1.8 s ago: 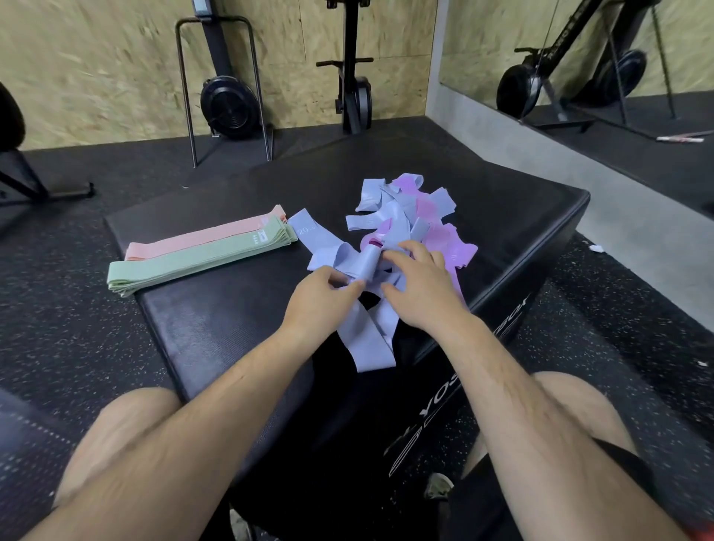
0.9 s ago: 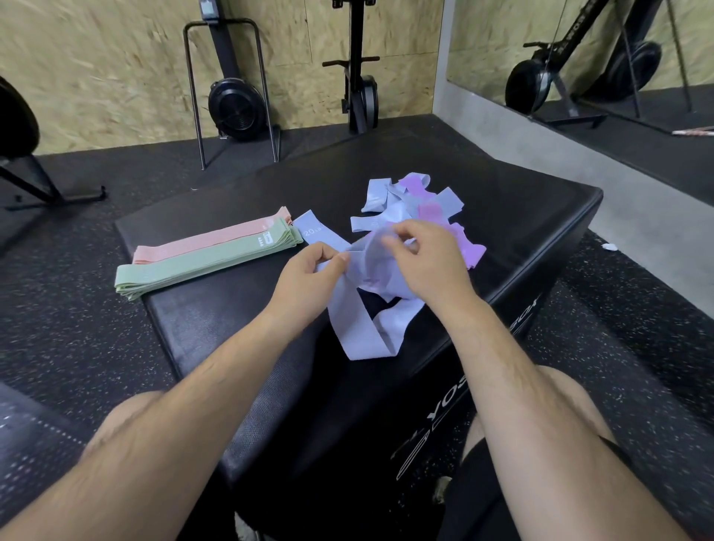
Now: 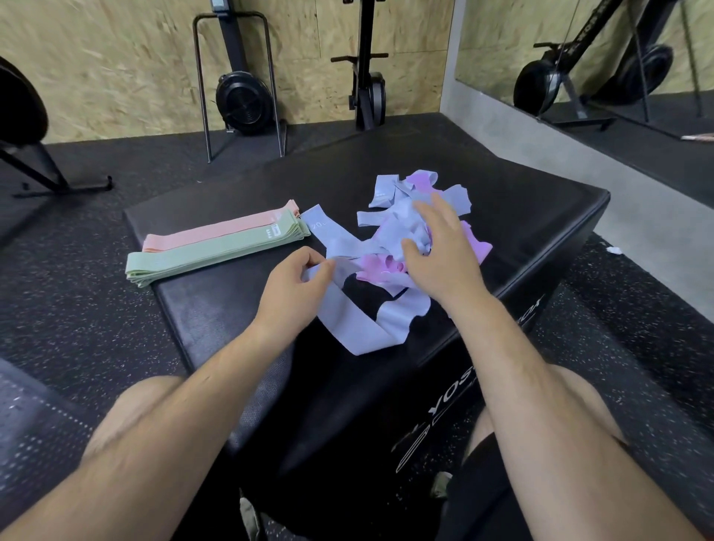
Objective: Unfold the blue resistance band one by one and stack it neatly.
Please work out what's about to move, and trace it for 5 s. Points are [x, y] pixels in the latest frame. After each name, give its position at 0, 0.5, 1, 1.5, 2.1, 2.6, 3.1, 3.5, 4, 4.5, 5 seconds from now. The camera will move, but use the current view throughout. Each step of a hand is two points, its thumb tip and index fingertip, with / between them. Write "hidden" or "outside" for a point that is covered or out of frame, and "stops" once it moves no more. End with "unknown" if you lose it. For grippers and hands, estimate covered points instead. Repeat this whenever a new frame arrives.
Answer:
blue resistance band: [357, 328] [327, 339] [321, 352] [335, 357] [324, 355] [293, 320] [309, 323] [310, 318] [311, 321] [307, 328] [307, 328]
left hand: [328, 261]/[325, 276] [266, 282]/[281, 282] [244, 296]/[246, 291] [249, 307]/[245, 302] [245, 311]/[241, 290] [191, 292]/[184, 288] [208, 319]/[204, 308] [208, 322]/[209, 318] [225, 324]/[221, 328] [331, 284]/[330, 275] [348, 274]/[351, 265]
right hand: [409, 240]/[413, 205] [339, 293]/[325, 277] [278, 314]/[273, 311] [278, 322]/[288, 320] [270, 329]/[284, 309] [315, 340]/[329, 333] [383, 310]/[384, 303] [399, 305]/[394, 298] [401, 307]/[392, 313] [351, 263]/[347, 264] [410, 245]/[404, 235]

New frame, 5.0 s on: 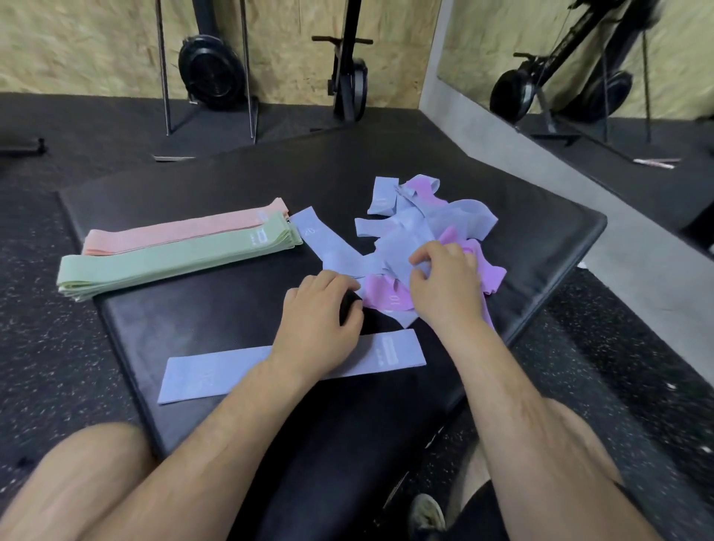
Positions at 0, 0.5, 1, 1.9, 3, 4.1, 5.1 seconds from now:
blue resistance band: [404, 248] [353, 258] [337, 297] [338, 300] [297, 367] [296, 369] [292, 370]
left hand: [354, 301]/[357, 289] [348, 265]/[346, 273] [307, 293]/[322, 258] [302, 266]/[262, 227] [251, 318]/[256, 318] [188, 352]/[171, 352] [198, 339]/[184, 353]
right hand: [424, 269]/[417, 256] [372, 291]/[357, 285] [343, 293]/[361, 259] [338, 289]/[353, 292] [268, 325]/[270, 325] [398, 329]/[407, 315] [392, 306]/[391, 316]

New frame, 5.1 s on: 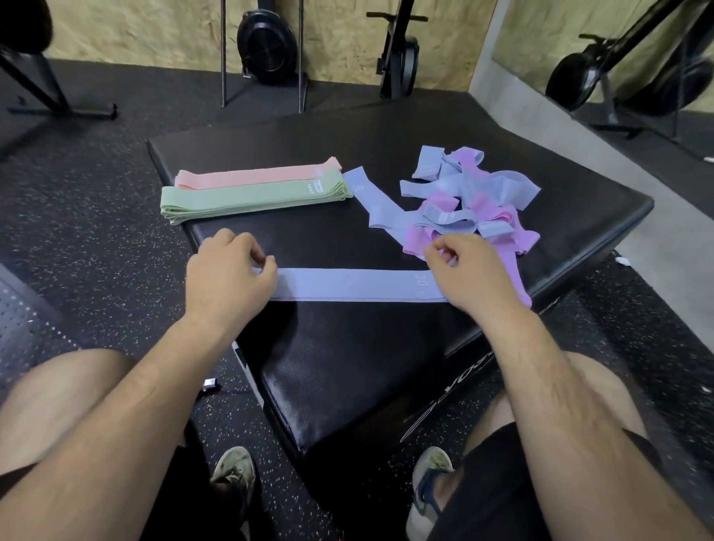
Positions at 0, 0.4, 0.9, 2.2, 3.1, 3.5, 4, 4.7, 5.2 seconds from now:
blue resistance band: [430, 221] [430, 221] [390, 202] [355, 249] [351, 256] [352, 285] stops
purple resistance band: [424, 234] [424, 234] [424, 234] [424, 234] [424, 234] [424, 234] [424, 234] [424, 234] [446, 199]
left hand: [268, 257]/[257, 266] [347, 244]/[349, 241] [345, 203]/[351, 212] [331, 238]/[326, 212] [268, 244]/[259, 230] [260, 267]/[255, 261] [253, 271]/[250, 266] [363, 241]/[371, 238] [365, 241]/[373, 239]
right hand: [430, 248]/[428, 258] [364, 235]/[365, 227] [364, 218]/[356, 204] [352, 242]/[354, 223] [447, 253]/[447, 239] [441, 276]/[446, 263] [444, 272]/[443, 278] [395, 235]/[403, 221] [420, 230]/[420, 235]

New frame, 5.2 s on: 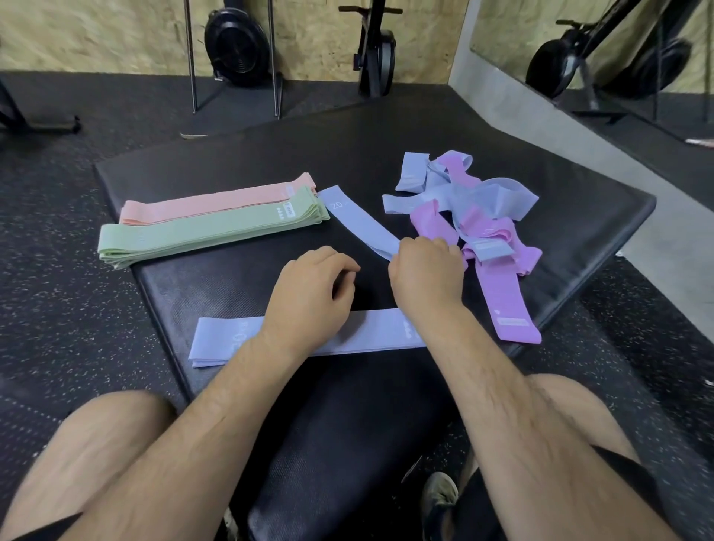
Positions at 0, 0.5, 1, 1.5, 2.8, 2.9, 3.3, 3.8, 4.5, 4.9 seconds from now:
blue resistance band: [374, 233] [374, 233] [375, 237] [350, 247] [323, 269] [328, 279] [332, 315] [328, 314] [321, 327] [321, 327]
purple resistance band: [435, 226] [447, 228] [423, 247] stops
left hand: [344, 276]/[354, 273] [349, 284]/[357, 280] [367, 272]/[366, 281] [329, 264]/[327, 264] [206, 274]/[215, 279] [208, 282]/[219, 297] [212, 319]/[212, 326] [206, 327]/[207, 317] [416, 277]/[419, 271] [468, 251]/[471, 246]
right hand: [407, 256]/[408, 261] [423, 273]/[432, 262] [396, 244]/[407, 227] [357, 271]/[343, 261] [424, 266]/[430, 264] [438, 272]/[439, 262] [436, 311]/[442, 297] [435, 323]/[442, 327] [460, 258]/[455, 268] [504, 251]/[492, 247]

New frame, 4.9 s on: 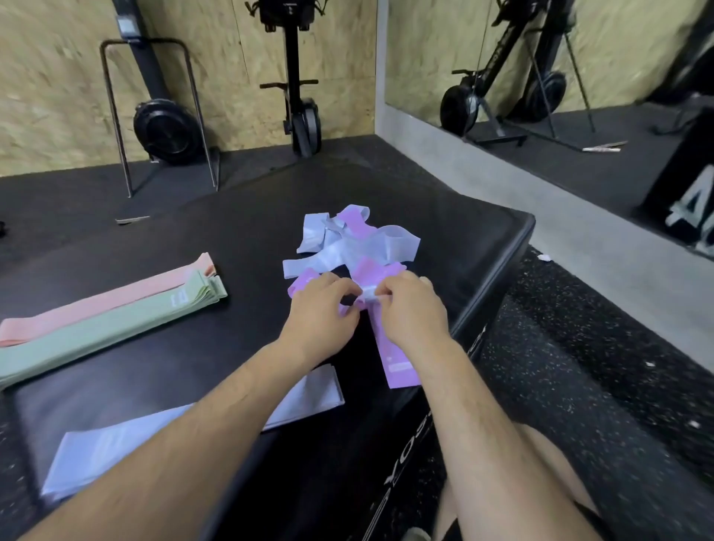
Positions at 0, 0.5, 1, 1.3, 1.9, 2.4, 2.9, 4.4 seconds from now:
blue resistance band: [368, 292] [323, 265] [242, 341] [205, 371] [200, 366] [200, 346] [219, 387] [242, 404]
left hand: [355, 303]/[358, 298] [300, 276]/[292, 291] [150, 373]/[156, 381] [108, 393]/[125, 400] [107, 382]/[105, 389] [71, 383]/[68, 389] [63, 435]/[68, 443] [244, 356]/[242, 355]
right hand: [389, 296]/[380, 293] [313, 295]/[294, 290] [179, 384]/[146, 383] [164, 382]/[153, 358] [195, 368]/[193, 366] [276, 319]/[277, 327] [306, 348]/[300, 335] [330, 310]/[323, 309]

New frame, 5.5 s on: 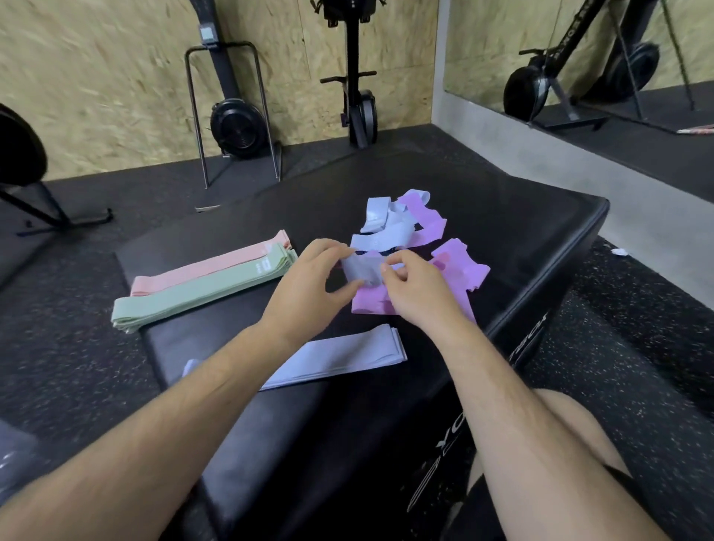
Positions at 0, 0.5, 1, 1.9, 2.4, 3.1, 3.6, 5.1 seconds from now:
blue resistance band: [374, 268] [326, 305] [299, 317] [281, 313] [277, 308] [296, 352] [301, 353] [337, 355]
left hand: [359, 282]/[352, 254] [290, 342]/[301, 309] [291, 335]/[290, 301] [226, 313]/[219, 314] [181, 320]/[173, 322] [195, 354]/[186, 354] [203, 358]/[194, 370] [386, 221]/[390, 223]
right hand: [386, 265]/[385, 265] [321, 316]/[321, 308] [289, 304]/[291, 308] [315, 309]/[314, 307] [379, 282]/[373, 281] [392, 334]/[390, 324] [385, 328]/[382, 335] [400, 258]/[397, 243]

